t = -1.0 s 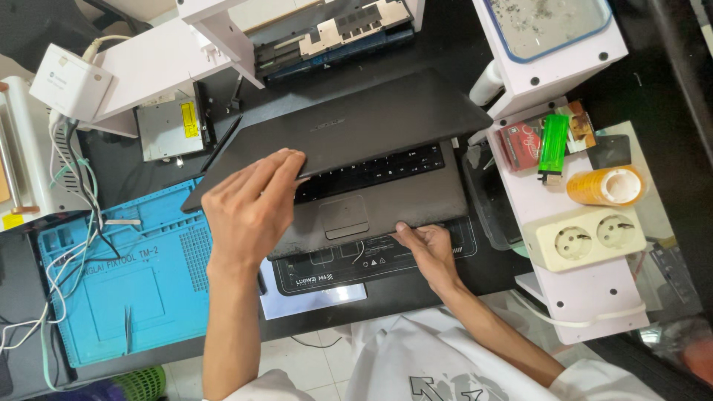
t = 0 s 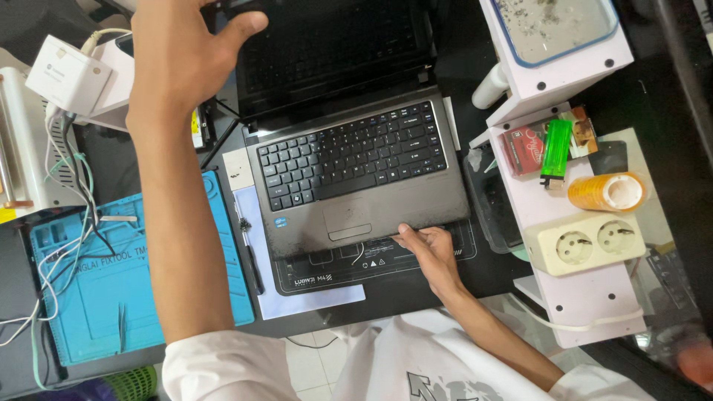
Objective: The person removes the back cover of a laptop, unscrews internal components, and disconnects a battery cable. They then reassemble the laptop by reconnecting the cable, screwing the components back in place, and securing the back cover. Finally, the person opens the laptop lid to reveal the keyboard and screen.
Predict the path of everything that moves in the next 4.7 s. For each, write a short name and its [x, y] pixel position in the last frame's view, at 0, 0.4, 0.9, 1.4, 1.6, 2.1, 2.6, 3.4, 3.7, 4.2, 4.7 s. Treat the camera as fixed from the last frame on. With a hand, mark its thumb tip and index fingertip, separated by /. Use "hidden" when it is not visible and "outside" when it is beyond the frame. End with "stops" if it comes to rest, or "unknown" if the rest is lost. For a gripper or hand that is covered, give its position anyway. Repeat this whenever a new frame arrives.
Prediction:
dark gray laptop: [340, 111] [338, 118] [331, 123] [327, 122] [329, 121] [330, 113] [329, 128] stops
laptop keyboard and palm rest panel: [356, 176] [358, 179] [353, 180] [348, 183] [353, 183] [351, 185] [340, 226] [351, 229] [348, 223] [355, 212] [356, 213]
left hand: [255, 27]/[232, 1] [258, 30]/outside [257, 200]/[240, 197] [246, 244]/[243, 218] [268, 244]/[248, 219] [271, 254]/[248, 229] [249, 297]/[237, 269] [265, 290]/[257, 274] [258, 278]/[254, 265] [265, 264]/[263, 252] [275, 257]/[264, 250]
right hand: [403, 229]/[395, 238] [408, 230]/[397, 239] [410, 232]/[398, 239] [407, 239]/[391, 240] [407, 240]/[392, 240] [407, 251]/[407, 233] [462, 222]/[439, 215] [443, 232]/[438, 216] [436, 224]/[444, 210] [438, 217]/[458, 193] [436, 218]/[460, 190]

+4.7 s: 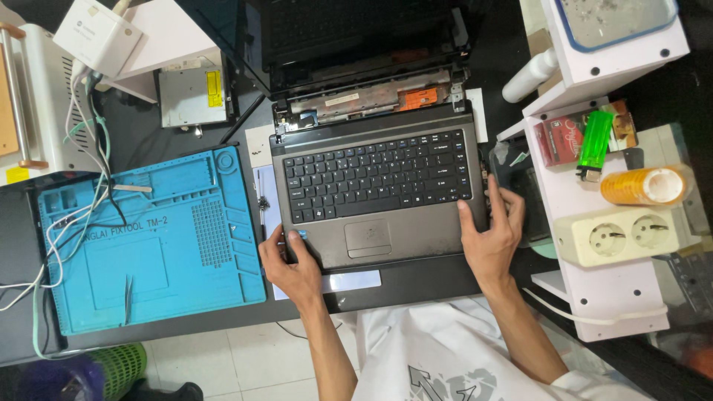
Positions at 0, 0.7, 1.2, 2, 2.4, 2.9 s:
thin black pry tool: [243, 119] [243, 119] [243, 119] [249, 117] [253, 109] [320, 124]
left hand: [292, 234]/[281, 226] [295, 234]/[288, 228] [301, 231]/[286, 221] [244, 130]/[239, 116] [243, 117]/[236, 115] [332, 145]/[329, 139]
right hand: [460, 203]/[490, 175] [401, 206]/[405, 168] [400, 198]/[403, 162] [386, 188]/[377, 157] stops

